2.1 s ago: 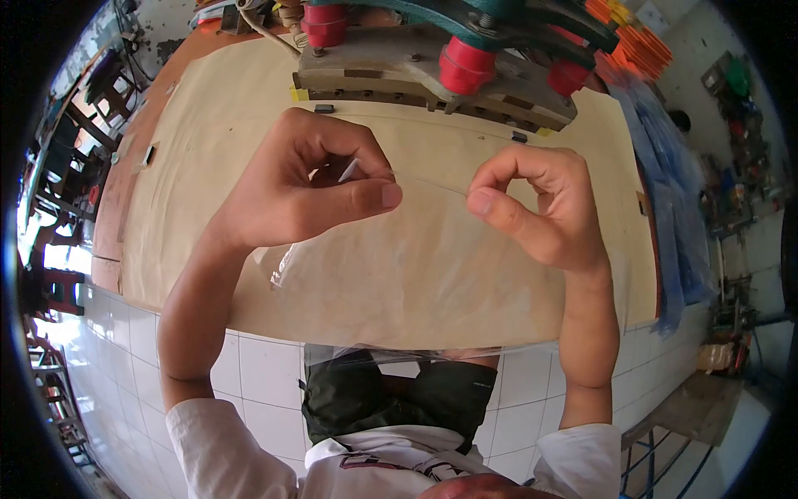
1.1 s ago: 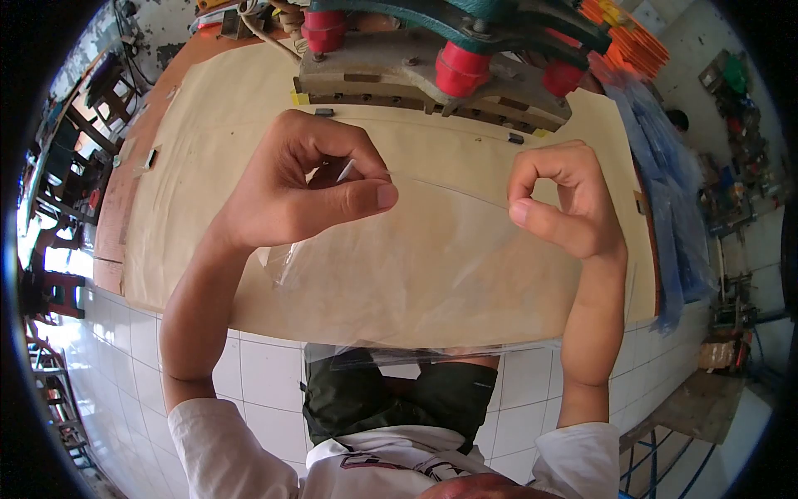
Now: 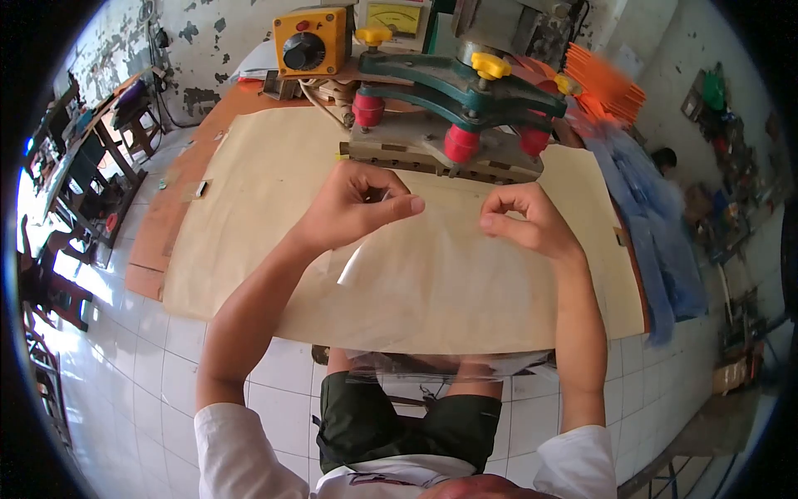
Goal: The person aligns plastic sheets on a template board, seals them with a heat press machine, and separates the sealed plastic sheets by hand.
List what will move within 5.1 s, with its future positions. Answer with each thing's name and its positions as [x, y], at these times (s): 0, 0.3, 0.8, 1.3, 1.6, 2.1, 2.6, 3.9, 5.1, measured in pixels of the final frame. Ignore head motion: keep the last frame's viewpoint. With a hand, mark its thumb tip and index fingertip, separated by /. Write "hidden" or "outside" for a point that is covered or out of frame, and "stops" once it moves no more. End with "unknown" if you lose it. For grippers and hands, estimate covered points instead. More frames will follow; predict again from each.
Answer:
clear plastic sheet: [443, 284] [438, 287] [429, 281] [457, 261] [463, 261] [459, 258] [460, 258] [451, 260] [431, 273]
left hand: [418, 206]/[402, 216] [396, 177]/[388, 189] [342, 133]/[340, 150] [319, 122]/[315, 143] [313, 121]/[311, 138] [296, 105]/[295, 130] [300, 108]/[298, 131] [307, 116]/[303, 139] [298, 108]/[301, 130]
right hand: [484, 224]/[488, 227] [499, 216]/[503, 221] [536, 246]/[537, 251] [626, 195]/[617, 199] [637, 191]/[624, 201] [625, 212]/[621, 194] [617, 225]/[609, 193] [594, 211]/[592, 221] [575, 239]/[564, 240]

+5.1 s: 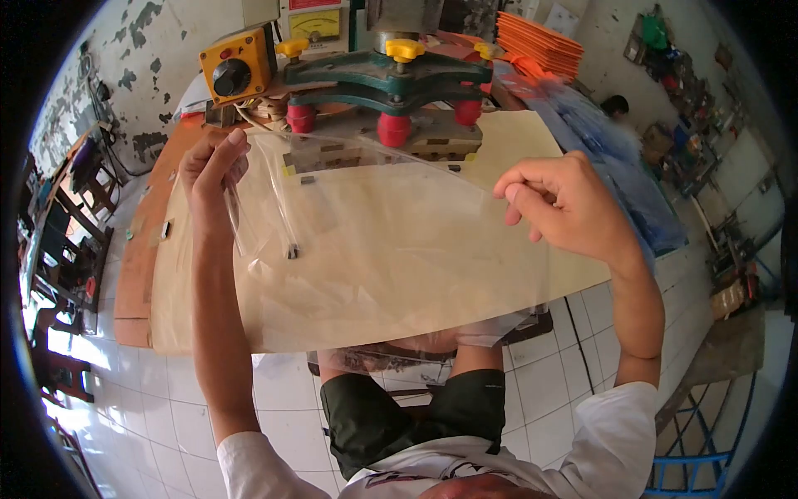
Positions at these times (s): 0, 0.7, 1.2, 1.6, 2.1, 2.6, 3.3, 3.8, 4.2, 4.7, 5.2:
clear plastic sheet: [380, 256] [378, 258] [368, 261] [359, 256] [362, 250] [359, 249] [358, 247] [378, 238] [403, 245] [398, 244] [397, 240]
left hand: [232, 133]/[239, 152] [232, 134]/[238, 152] [232, 134]/[240, 148] [225, 135]/[234, 147] [207, 131]/[216, 141] [207, 131]/[217, 140] [209, 131]/[219, 142] [251, 137]/[255, 154] [304, 153]/[294, 171] [308, 155]/[298, 172] [307, 159]/[297, 174]
right hand: [515, 193]/[505, 196] [515, 197]/[515, 197] [491, 210]/[499, 201] [484, 213]/[489, 208] [501, 194]/[490, 200] [485, 209]/[487, 206] [467, 197]/[475, 198] [493, 136]/[494, 144] [497, 136]/[499, 140] [487, 149]/[491, 149] [484, 153]/[492, 155]

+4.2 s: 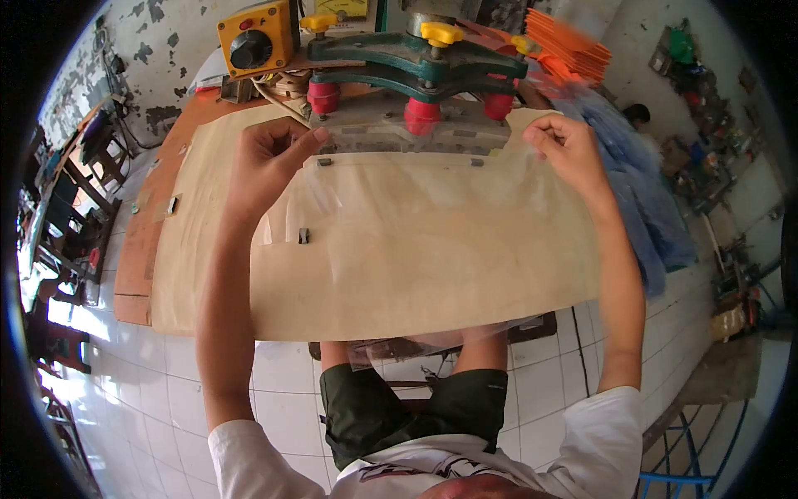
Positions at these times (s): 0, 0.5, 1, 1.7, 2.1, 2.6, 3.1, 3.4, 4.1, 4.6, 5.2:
clear plastic sheet: [421, 240] [416, 238] [416, 233] [416, 230] [415, 230] [415, 244] [413, 245] [416, 251] [416, 251] [417, 254] [424, 258]
left hand: [324, 134]/[312, 153] [327, 137]/[315, 154] [327, 141]/[314, 156] [321, 133]/[311, 147] [319, 133]/[308, 147] [327, 151]/[315, 163] stops
right hand: [527, 135]/[528, 139] [515, 147]/[519, 147] [511, 150]/[519, 154] [513, 147]/[522, 150] [512, 148]/[522, 150] [511, 159]/[522, 161] [693, 470]/[655, 450] outside/[650, 480] unknown

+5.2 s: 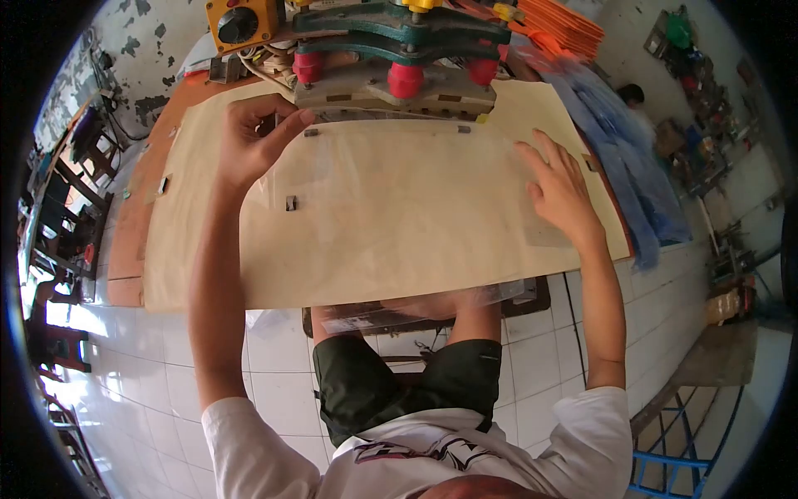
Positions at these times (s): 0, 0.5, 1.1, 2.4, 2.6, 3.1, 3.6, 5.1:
clear plastic sheet: [409, 218] [441, 218] [486, 245] [485, 439] [480, 409] [450, 255] [409, 217] [399, 200]
left hand: [308, 115]/[296, 127] [340, 156]/[335, 110] [352, 210]/[359, 192] [121, 291]/[102, 295] [149, 249]/[129, 253] [295, 157]/[269, 164] [306, 157]/[288, 161] [398, 222]/[382, 159]
right hand: [539, 176]/[524, 148] [585, 155]/[582, 144] [627, 157]/[621, 149] [724, 214]/[719, 208] [717, 201]/[711, 197] [584, 152]/[579, 143] [442, 195]/[434, 175] [428, 210]/[422, 158]

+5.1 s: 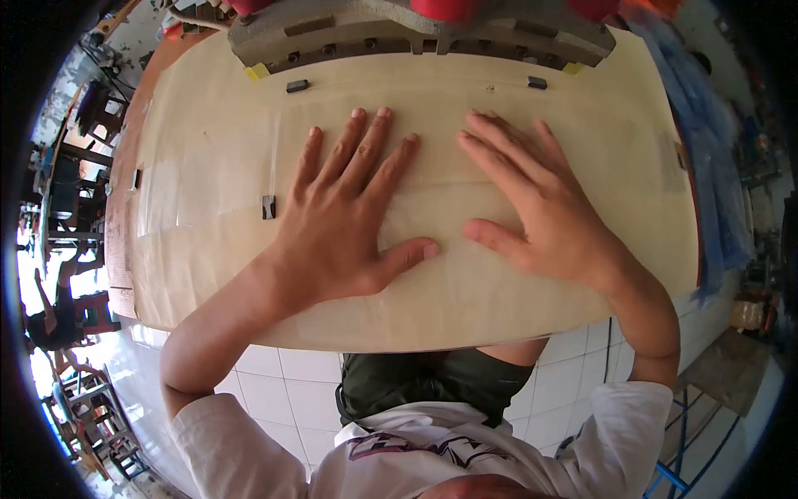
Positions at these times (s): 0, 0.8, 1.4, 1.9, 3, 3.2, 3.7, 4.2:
clear plastic sheet: [430, 218] [452, 224] [443, 229] [455, 226] [438, 225] stops
left hand: [428, 245]/[406, 135] [428, 241]/[410, 135] [423, 240]/[400, 137] [420, 236]/[401, 134] [423, 287]/[401, 198] [391, 291]/[363, 205] [350, 281]/[310, 207] [315, 271]/[273, 211]
right hand: [477, 228]/[473, 138] [495, 250]/[484, 206] [571, 225]/[570, 200] [559, 240]/[572, 189] [558, 235]/[565, 186] [557, 234]/[563, 185] stops

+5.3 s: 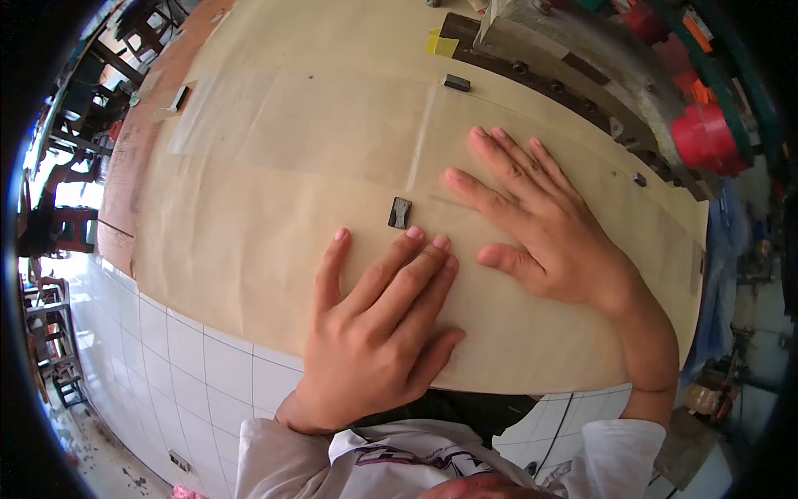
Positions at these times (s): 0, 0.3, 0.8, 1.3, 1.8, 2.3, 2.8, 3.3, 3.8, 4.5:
clear plastic sheet: [524, 262] [530, 267] [538, 272] stops
left hand: [451, 331]/[447, 265] [448, 333]/[451, 271] [479, 245]/[479, 188] [477, 238]/[498, 164] [479, 234]/[482, 161] [482, 238]/[485, 162] [483, 238]/[484, 165] [531, 319]/[559, 245] [532, 317]/[560, 245] [469, 260]/[479, 184]

